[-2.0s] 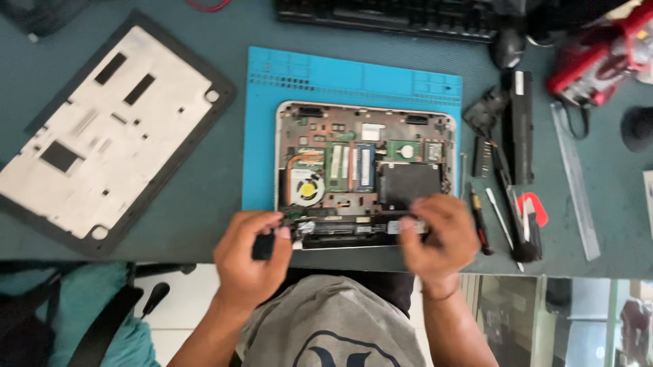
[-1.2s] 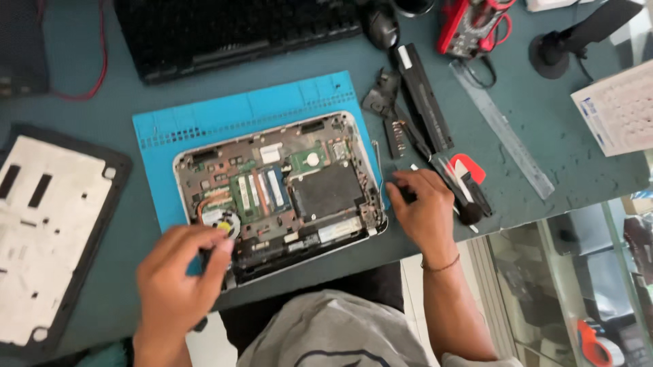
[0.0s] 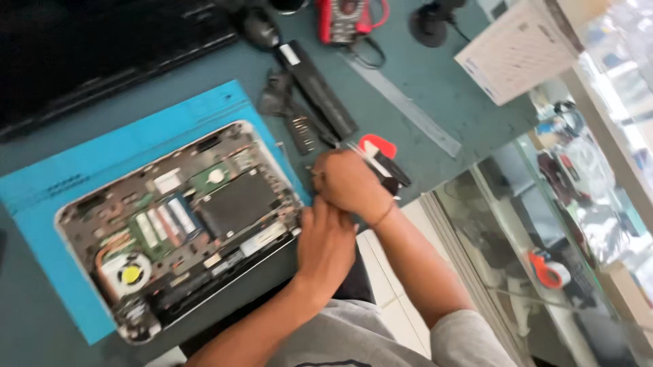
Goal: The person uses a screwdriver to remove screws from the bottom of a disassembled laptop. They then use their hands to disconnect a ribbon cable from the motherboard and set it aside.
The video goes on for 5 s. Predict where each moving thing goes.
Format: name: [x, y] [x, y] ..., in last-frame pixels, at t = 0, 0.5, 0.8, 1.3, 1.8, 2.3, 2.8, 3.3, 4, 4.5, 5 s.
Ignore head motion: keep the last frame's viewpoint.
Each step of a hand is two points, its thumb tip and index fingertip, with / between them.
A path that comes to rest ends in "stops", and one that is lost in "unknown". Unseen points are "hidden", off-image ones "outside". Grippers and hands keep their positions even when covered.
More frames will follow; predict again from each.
black screwdriver with yellow collar: [315, 177] [315, 168] [311, 165] [318, 164] [247, 223] [201, 244] [197, 234] [195, 231] [299, 106] [294, 125] [334, 165]
left hand: [352, 230]/[340, 208] [345, 225]/[333, 190] [351, 225]/[334, 196] [333, 200]/[322, 193] [216, 219]/[208, 214] [155, 271]/[155, 264] [135, 262]/[151, 247] [138, 260]/[136, 240] [213, 232]/[215, 219] [257, 179]/[264, 175] [290, 127]/[290, 119]
right hand: [318, 180]/[323, 175] [321, 172]/[326, 171] [318, 173]/[325, 166] [314, 144]/[310, 143] [237, 237]/[227, 217] [211, 246]/[199, 238] [203, 236]/[193, 219] [210, 229]/[204, 218] [295, 113]/[300, 114] [286, 139]/[298, 126] [313, 149]/[310, 147]

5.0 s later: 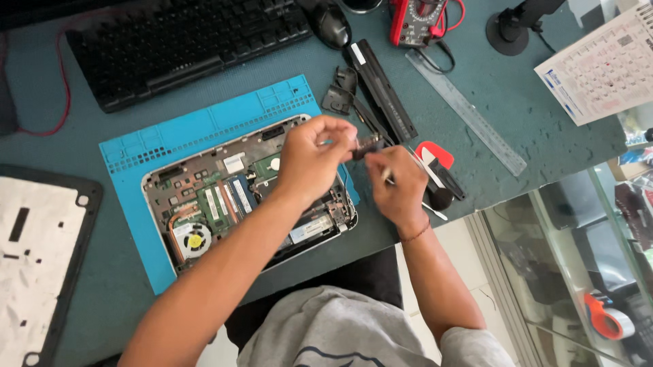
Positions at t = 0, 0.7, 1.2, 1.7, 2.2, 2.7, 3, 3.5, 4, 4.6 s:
black screwdriver with yellow collar: [389, 177] [418, 177] [394, 171] [395, 172] [394, 167] [405, 170] [386, 165] [355, 117] [361, 111] [414, 161]
black screwdriver bit holder: [368, 149] [364, 163] [361, 161] [363, 171] [365, 166] [375, 168] [353, 172] [338, 193] [340, 197] [366, 181]
left hand: [352, 135]/[353, 127] [359, 147]/[358, 137] [342, 148]/[340, 142] [343, 171]/[345, 168] [348, 172]/[351, 166] [357, 168]/[363, 165] [348, 184]/[347, 165] [328, 198]/[330, 189] [327, 200]/[328, 190] [363, 185]/[358, 172]
right hand: [370, 159]/[367, 157] [367, 174]/[386, 187] [368, 174]/[380, 170] [375, 171]/[379, 168] [376, 165]/[375, 162] [385, 168]/[384, 164] [370, 165]/[367, 160] [355, 125]/[359, 125] [360, 126]/[367, 129] [392, 170]/[393, 166]

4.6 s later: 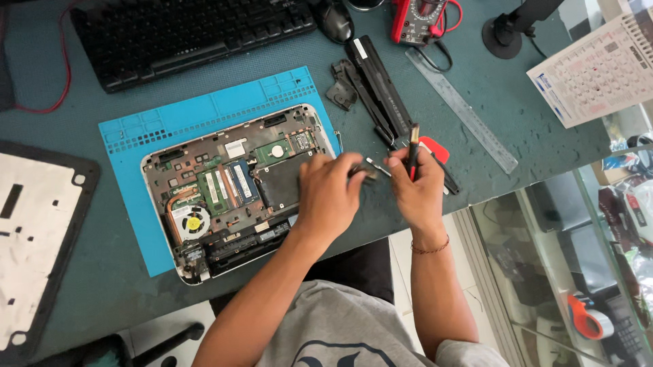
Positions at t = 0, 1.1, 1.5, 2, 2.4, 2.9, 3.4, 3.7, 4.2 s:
black screwdriver with yellow collar: [413, 153] [348, 194] [228, 237] [246, 227] [228, 232] [235, 238] [225, 242] [232, 252] [239, 244]
left hand: [364, 174]/[359, 161] [344, 197]/[336, 184] [237, 234]/[257, 230] [253, 217]/[262, 215] [230, 225]/[243, 215] [240, 233]/[252, 224] [234, 232]/[247, 226] [240, 244]/[258, 249] [242, 249]/[241, 227]
right hand: [391, 161]/[393, 157] [333, 193]/[333, 202] [303, 218]/[290, 205] [285, 189]/[278, 179] [257, 201]/[257, 195] [258, 213]/[260, 212] [252, 221]/[257, 223] [255, 236]/[245, 229] [260, 233]/[254, 233]

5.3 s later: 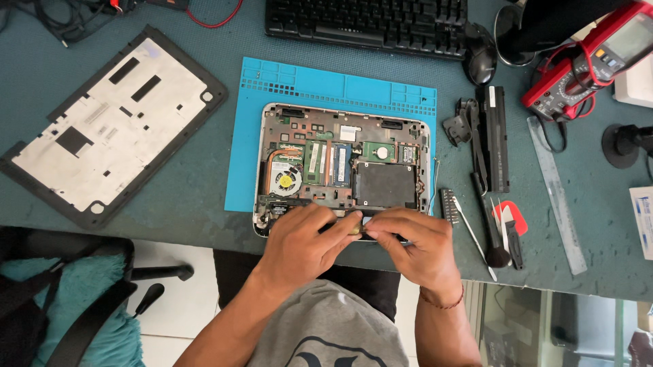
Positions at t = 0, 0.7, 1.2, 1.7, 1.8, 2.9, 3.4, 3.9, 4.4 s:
black screwdriver with yellow collar: [350, 230] [348, 247] [349, 230] [351, 235] [365, 235] [389, 244] [397, 244] [362, 243] [328, 253]
left hand: [353, 232]/[363, 217] [352, 253]/[363, 242] [346, 236]/[360, 234] [341, 235]/[345, 222] [342, 240]/[341, 221] [343, 254]/[362, 237] [295, 247]/[287, 234] [247, 235]/[238, 236] [259, 227]/[246, 237]
right hand: [372, 228]/[369, 230] [367, 251]/[362, 247] [362, 227]/[358, 221] [355, 252]/[354, 232] [371, 242]/[368, 230] [391, 245]/[390, 239] [396, 248]/[398, 239] [361, 246]/[365, 237] [327, 255]/[330, 247]

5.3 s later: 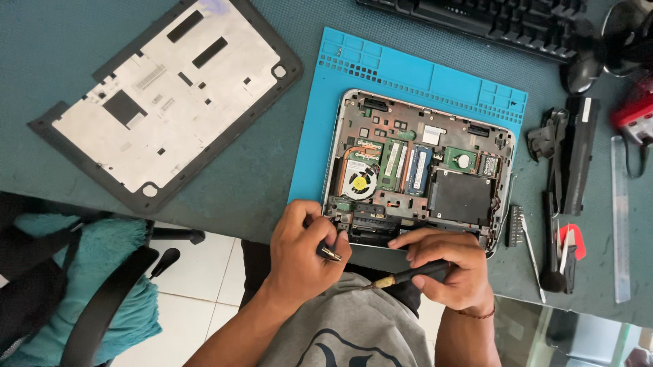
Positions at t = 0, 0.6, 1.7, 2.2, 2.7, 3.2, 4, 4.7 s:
black screwdriver with yellow collar: [416, 272] [449, 173] [457, 117] [495, 248] [526, 289] [511, 303] [589, 281] [570, 273]
left hand: [342, 233]/[328, 243] [335, 168]/[337, 161] [339, 72]/[341, 50] [471, 259]/[462, 215] [479, 269]/[478, 260] [467, 289]/[466, 286] [513, 271]/[513, 254] [489, 262]/[495, 261]
right hand: [413, 276]/[413, 266] [451, 177]/[454, 169] [465, 120]/[462, 116] [509, 257]/[507, 247] [528, 293]/[532, 288] [515, 305]/[524, 295] [572, 272]/[609, 260] [555, 269]/[579, 251]

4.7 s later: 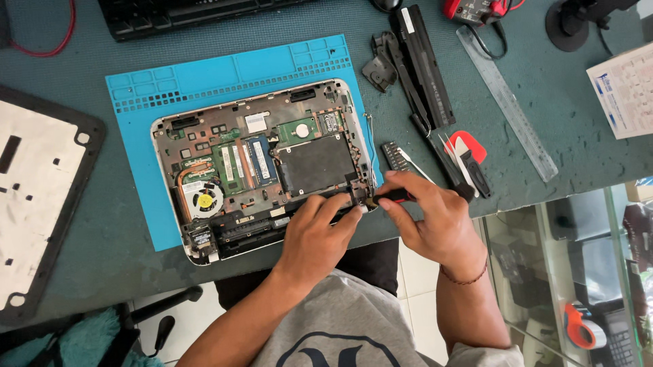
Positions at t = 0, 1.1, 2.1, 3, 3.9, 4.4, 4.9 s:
black screwdriver with yellow collar: [393, 196] [375, 201] [378, 201] [381, 197] [384, 202] stops
right hand: [384, 198]/[387, 173] [360, 211]/[371, 177] [367, 217]/[379, 177] [378, 213]/[381, 178] [362, 201]/[410, 198] [386, 214]/[387, 188] [364, 206]/[405, 198]

